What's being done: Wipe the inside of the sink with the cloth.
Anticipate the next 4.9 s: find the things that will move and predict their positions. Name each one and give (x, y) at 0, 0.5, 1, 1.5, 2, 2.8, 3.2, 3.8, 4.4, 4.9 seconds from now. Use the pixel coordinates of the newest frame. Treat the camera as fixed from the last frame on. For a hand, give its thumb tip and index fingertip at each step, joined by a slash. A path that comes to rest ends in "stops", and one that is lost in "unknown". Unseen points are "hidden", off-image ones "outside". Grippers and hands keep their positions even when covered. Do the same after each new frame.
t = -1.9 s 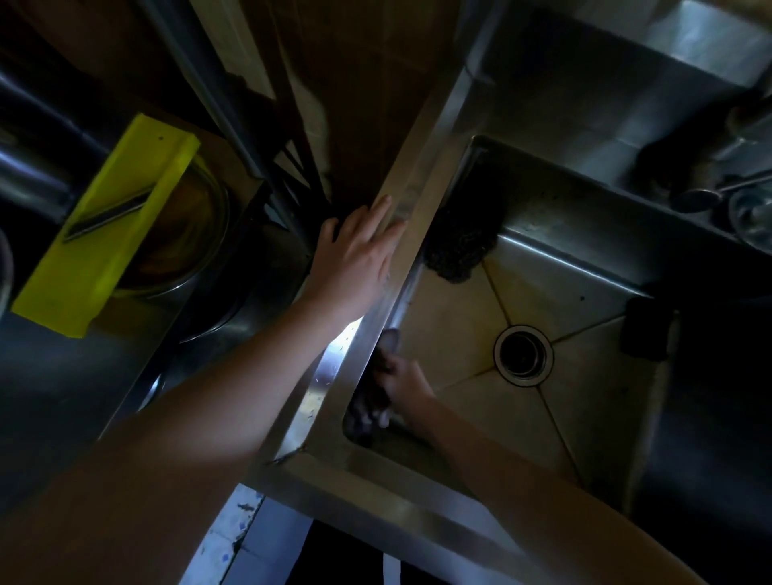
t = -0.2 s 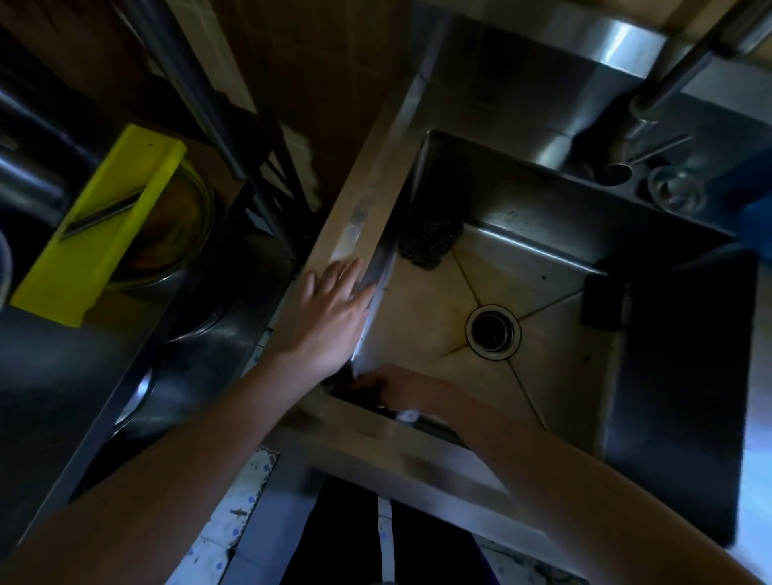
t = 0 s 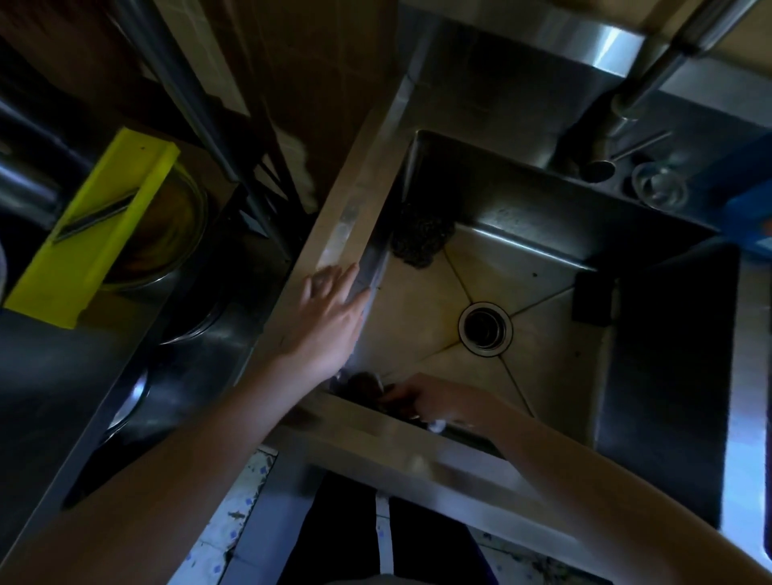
dark cleaning cloth: (386, 399) (483, 434) (397, 406) (518, 448) (431, 417) (402, 405) (496, 439) (458, 427) (539, 456) (593, 469)
left hand: (361, 309)/(369, 281) (368, 326)/(375, 301) (378, 361)/(386, 333) (418, 422)/(418, 380) (410, 420)/(397, 368) (348, 400)/(341, 353) (394, 402)/(389, 365) (424, 406)/(421, 369) (479, 413)/(473, 375) (521, 430)/(515, 389)
right hand: (409, 407)/(382, 401) (472, 430)/(478, 449) (397, 396)/(381, 403) (518, 446)/(515, 463) (423, 405)/(418, 418) (394, 403)/(391, 425) (493, 442)/(502, 460) (449, 419)/(456, 444) (551, 457)/(540, 461) (612, 477)/(590, 468)

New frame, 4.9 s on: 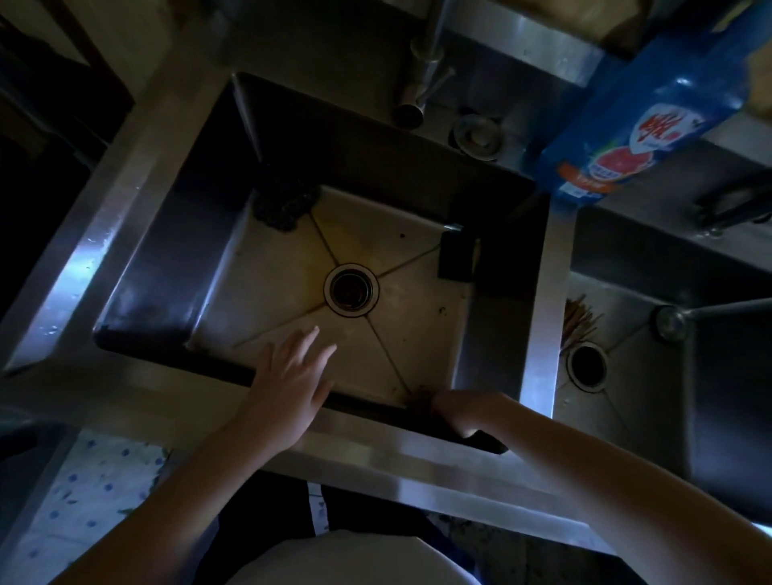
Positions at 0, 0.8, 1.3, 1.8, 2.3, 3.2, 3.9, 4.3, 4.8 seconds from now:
dark cleaning cloth: (432, 411) (492, 266) (480, 348) (489, 306) (492, 259) (410, 369) (226, 360) (155, 325) (194, 224)
left hand: (334, 375)/(336, 337) (364, 338)/(362, 305) (396, 346)/(392, 316) (415, 406)/(404, 358) (378, 382)/(367, 343) (292, 311)/(289, 273) (174, 266)/(174, 232) (122, 221)/(131, 182) (142, 154)/(154, 121)
right hand: (445, 416)/(432, 411) (504, 291)/(488, 281) (484, 366)/(480, 354) (503, 309)/(499, 306) (502, 295)/(495, 278) (424, 357)/(419, 363) (245, 353)/(217, 355) (157, 305)/(160, 304) (199, 206)/(196, 200)

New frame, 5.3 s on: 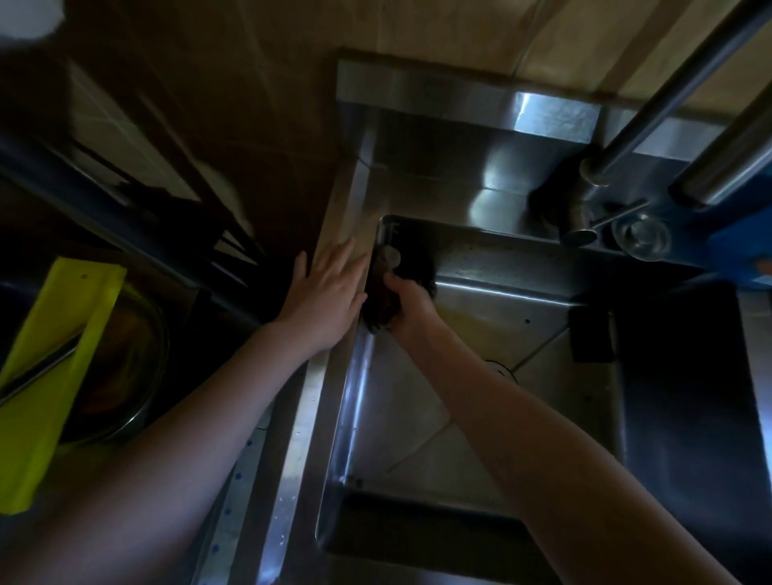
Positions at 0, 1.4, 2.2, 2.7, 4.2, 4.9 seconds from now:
dark cleaning cloth: (382, 289) (582, 276) (481, 255) (620, 284) (589, 294) (517, 312)
left hand: (366, 286)/(365, 248) (441, 266)/(444, 222) (423, 252)/(448, 210) (422, 251)/(447, 209) (430, 265)/(451, 215) (350, 345)/(347, 300)
right hand: (379, 279)/(373, 277) (589, 283)/(595, 270) (495, 259)/(492, 258) (631, 281)/(627, 279) (594, 298)/(589, 294) (514, 318)/(513, 295)

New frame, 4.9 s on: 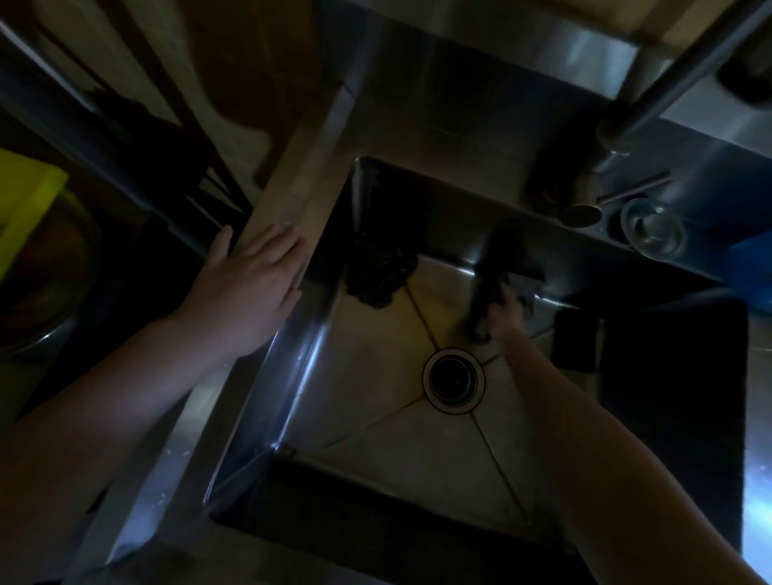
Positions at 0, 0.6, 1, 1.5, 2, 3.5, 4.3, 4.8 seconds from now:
dark cleaning cloth: (499, 302) (406, 341) (395, 346) (383, 283) (368, 306) (382, 271) (354, 399) (345, 355)
steel wool scrubber: (379, 273) (379, 273) (379, 273) (385, 256) (372, 258) (382, 244) (371, 304) (371, 304)
left hand: (292, 296)/(298, 244) (303, 287)/(306, 229) (302, 288)/(305, 230) (305, 285)/(307, 227) (303, 286)/(307, 228) (302, 282)/(307, 226) (306, 333)/(313, 275) (296, 337)/(303, 287)
right hand: (495, 307)/(499, 283) (402, 377)/(384, 346) (389, 384)/(373, 346) (370, 304)/(368, 268) (361, 332)/(346, 301) (374, 285)/(372, 254) (371, 431)/(333, 415) (339, 377)/(315, 367)

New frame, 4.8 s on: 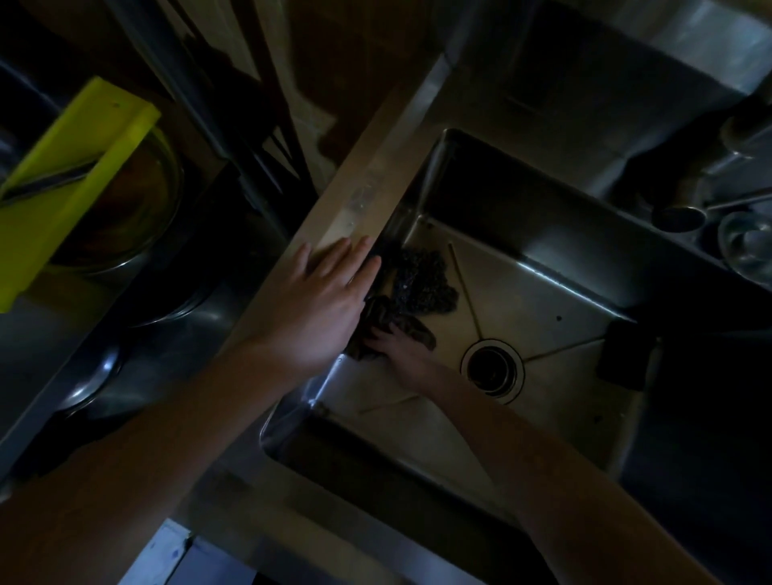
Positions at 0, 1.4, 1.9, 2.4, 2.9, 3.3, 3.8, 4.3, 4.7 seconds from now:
dark cleaning cloth: (390, 328) (443, 429) (514, 471) (563, 480) (519, 423) (589, 448) (551, 359) (516, 297) (474, 262)
left hand: (362, 297)/(375, 251) (367, 299)/(377, 255) (378, 326)/(393, 282) (379, 327)/(393, 287) (384, 331)/(400, 287) (379, 308)/(391, 254) (426, 331)/(448, 285) (384, 291)/(403, 242) (389, 271)/(406, 224)
right hand: (381, 348)/(358, 335) (464, 453)/(447, 447) (528, 501)/(505, 465) (543, 472)/(542, 467) (508, 415)/(505, 409) (575, 442)/(579, 432) (534, 386)/(536, 354) (510, 328)/(503, 292) (463, 278)/(451, 247)

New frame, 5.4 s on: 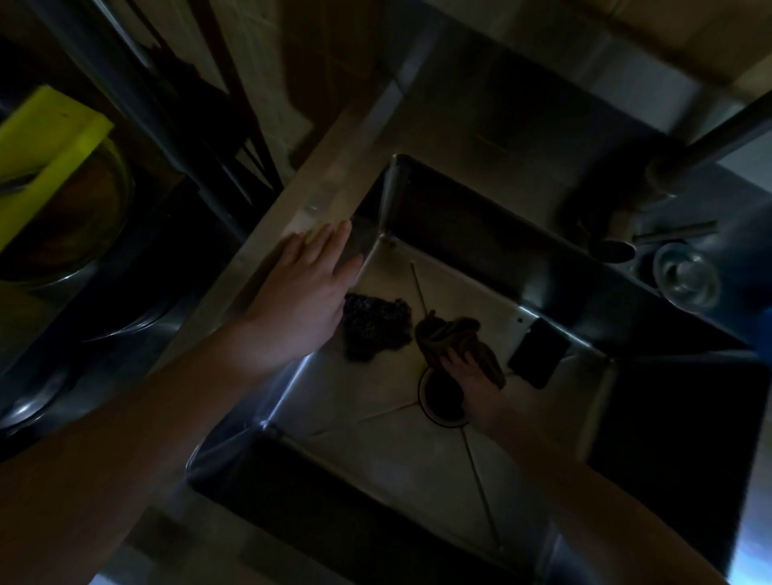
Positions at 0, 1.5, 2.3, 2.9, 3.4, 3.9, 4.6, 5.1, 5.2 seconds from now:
dark cleaning cloth: (457, 345) (450, 346) (397, 269) (451, 352) (383, 369) (414, 280) (418, 378) (413, 302) (416, 289)
steel wool scrubber: (376, 327) (376, 327) (376, 327) (371, 352) (311, 374) (321, 382) stops
right hand: (467, 396)/(444, 350) (460, 376)/(443, 351) (385, 290)/(376, 263) (456, 394)/(430, 357) (377, 403)/(352, 369) (404, 301)/(399, 262) (424, 408)/(399, 390) (433, 328)/(406, 302) (429, 309)/(408, 278)

